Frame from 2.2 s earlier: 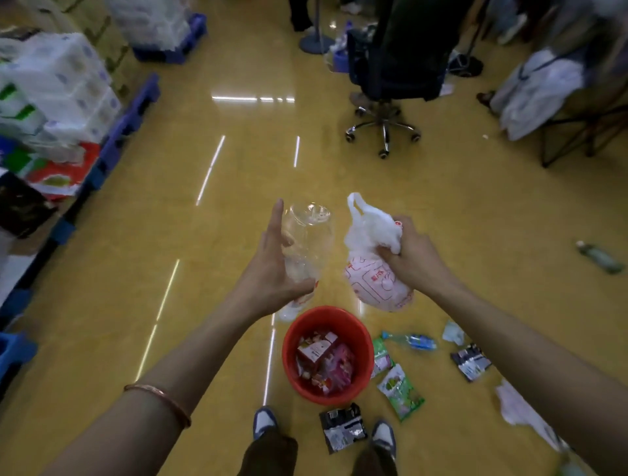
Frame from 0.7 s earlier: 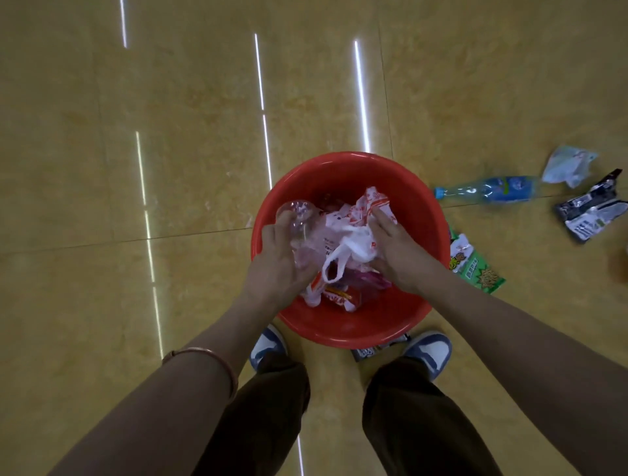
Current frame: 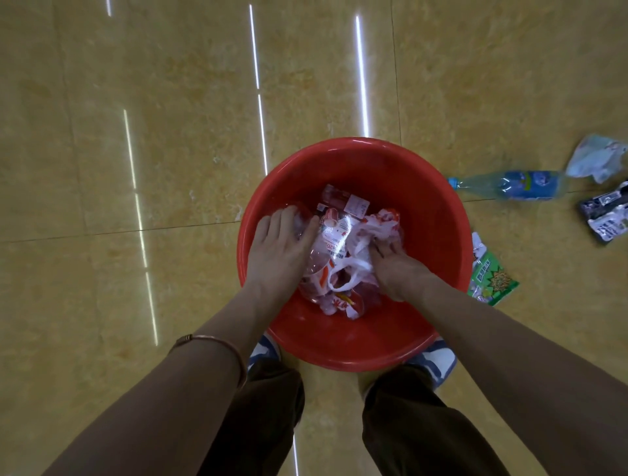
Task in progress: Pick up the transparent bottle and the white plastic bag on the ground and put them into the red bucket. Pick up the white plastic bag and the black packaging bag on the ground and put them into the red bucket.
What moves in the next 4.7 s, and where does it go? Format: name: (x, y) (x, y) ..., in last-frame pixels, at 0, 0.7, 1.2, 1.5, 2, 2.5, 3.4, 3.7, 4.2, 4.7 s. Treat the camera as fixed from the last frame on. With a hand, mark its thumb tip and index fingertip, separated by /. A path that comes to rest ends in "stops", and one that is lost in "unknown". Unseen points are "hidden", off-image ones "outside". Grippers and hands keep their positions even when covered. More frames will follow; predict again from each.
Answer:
transparent plastic bottle: (316, 251) (329, 281) (319, 263) stops
white plastic bag with bold red print: (361, 245) (371, 241) (382, 249) stops
left hand: (292, 253)/(304, 222) (342, 244)/(345, 219) (490, 179)/(469, 116) unknown
right hand: (380, 273)/(372, 237) (383, 267)/(381, 236) (528, 162)/(527, 99) unknown

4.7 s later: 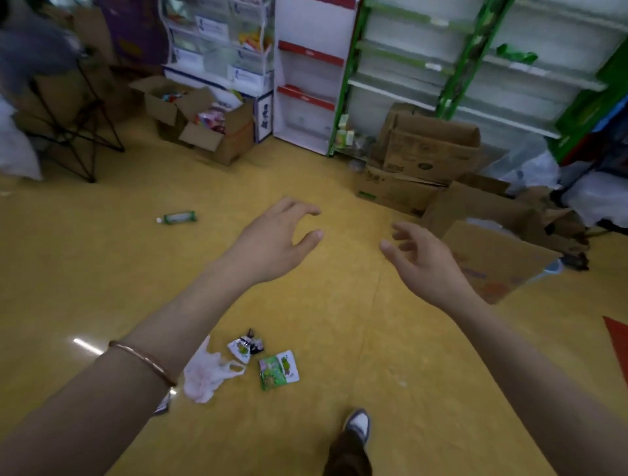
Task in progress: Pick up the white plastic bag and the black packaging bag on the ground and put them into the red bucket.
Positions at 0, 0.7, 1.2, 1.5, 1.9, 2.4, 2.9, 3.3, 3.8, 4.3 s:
white plastic bag with faint red print: (206, 373) (206, 373) (206, 373) (206, 373) (206, 373) (206, 373) (206, 373) (206, 373) (219, 380) (230, 379)
left hand: (323, 227)/(322, 207) (228, 207)/(208, 202) (146, 217)/(108, 214) (127, 224)/(92, 222) (150, 245)/(123, 250) (185, 311)/(158, 314) (202, 352)/(181, 345) (221, 367)/(194, 354) (236, 381)/(219, 374) (229, 385)/(221, 379)
right hand: (382, 238)/(391, 218) (267, 180)/(254, 170) (186, 183)/(171, 174) (152, 197)/(138, 188) (152, 226)/(136, 225) (190, 288)/(174, 289) (204, 330)/(187, 328) (218, 347)/(199, 342) (252, 351)/(226, 350) (246, 354)/(222, 355)

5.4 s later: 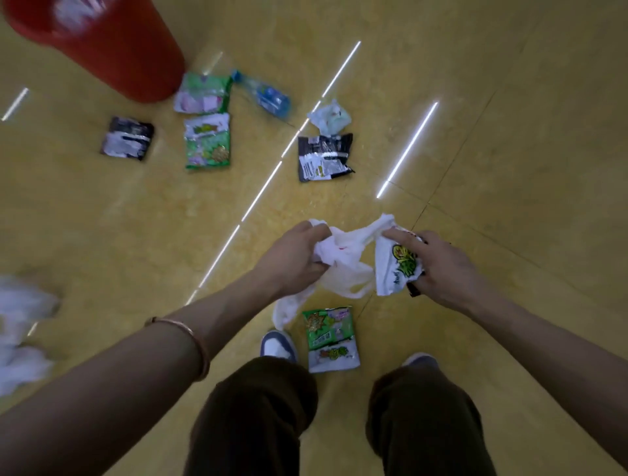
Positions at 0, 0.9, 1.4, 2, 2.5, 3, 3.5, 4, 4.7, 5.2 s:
white plastic bag with faint red print: (336, 259) hidden hidden hidden hidden hidden hidden hidden outside outside
black and white snack bag: (399, 263) hidden hidden hidden hidden hidden hidden hidden outside outside

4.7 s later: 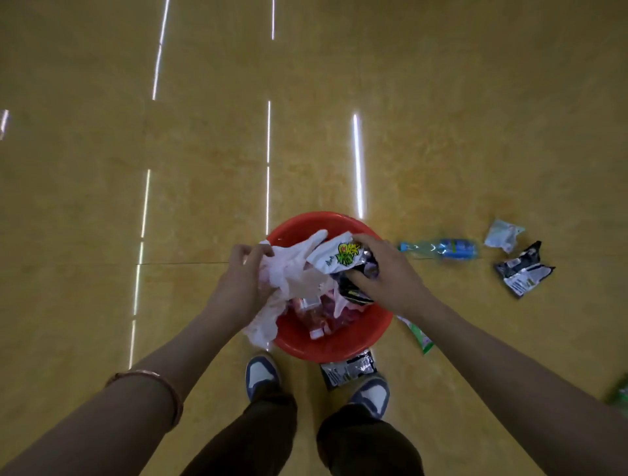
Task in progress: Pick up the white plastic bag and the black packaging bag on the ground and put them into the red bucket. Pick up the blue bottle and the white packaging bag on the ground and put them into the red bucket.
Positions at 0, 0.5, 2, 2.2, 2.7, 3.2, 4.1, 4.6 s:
white plastic bag with faint red print: (286, 275) (293, 281) (299, 297) stops
black and white snack bag: (347, 263) (317, 275) (327, 276) stops
left hand: (275, 282)/(271, 253) (282, 290)/(287, 274) (371, 235)/(368, 200) outside unknown
right hand: (344, 271)/(349, 237) (321, 284)/(325, 256) (396, 208)/(402, 169) outside unknown

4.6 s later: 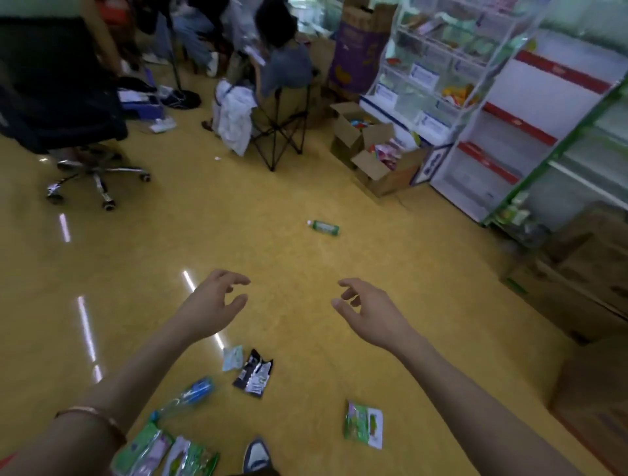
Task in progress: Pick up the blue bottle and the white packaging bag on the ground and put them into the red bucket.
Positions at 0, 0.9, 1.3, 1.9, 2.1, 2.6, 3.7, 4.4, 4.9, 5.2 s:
blue plastic bottle: (186, 398) (186, 398) (186, 398) (186, 398) (186, 398) (199, 388) (169, 356) outside hidden hidden
small white packaging bag: (233, 358) (233, 358) (233, 358) (233, 358) (233, 358) (233, 366) (177, 309) (25, 347) outside outside
left hand: (247, 292)/(250, 279) (137, 261)/(122, 255) (127, 305)/(111, 298) (188, 388)/(179, 359) (198, 404)/(194, 370) (211, 386)/(199, 370) (172, 335)/(138, 352) outside unknown
right hand: (332, 294)/(336, 275) (190, 226)/(180, 223) (169, 276)/(159, 272) (207, 348)/(196, 342) (213, 357)/(198, 350) (240, 365)/(220, 368) (184, 302)/(181, 311) (42, 341)/(69, 343) outside outside

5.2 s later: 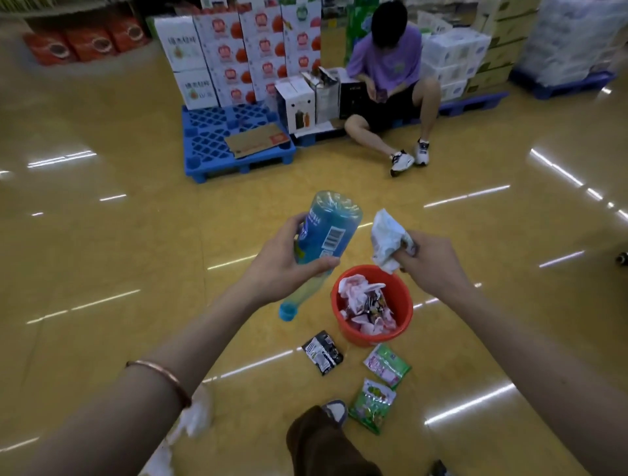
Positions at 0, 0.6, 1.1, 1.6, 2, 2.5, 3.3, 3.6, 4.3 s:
blue plastic bottle: (321, 250) (384, 176) (411, 183) (372, 240) (385, 281) (381, 287) (383, 294) stops
small white packaging bag: (390, 239) (454, 189) (468, 229) (399, 292) (387, 307) (380, 305) (378, 311) (383, 304) (384, 315)
left hand: (340, 258)/(315, 210) (399, 181)/(392, 149) (428, 177)/(437, 165) (387, 244)/(400, 233) (379, 286)/(400, 281) (373, 288)/(386, 293) (380, 298)/(393, 301) (374, 282)/(373, 280) (347, 305)/(353, 305)
right hand: (395, 250)/(396, 258) (453, 195)/(452, 198) (464, 229)/(460, 236) (396, 295)/(395, 300) (387, 309)/(394, 308) (380, 312)/(387, 304) (377, 313)/(388, 310) (382, 307)/(396, 302) (374, 325)/(384, 322)

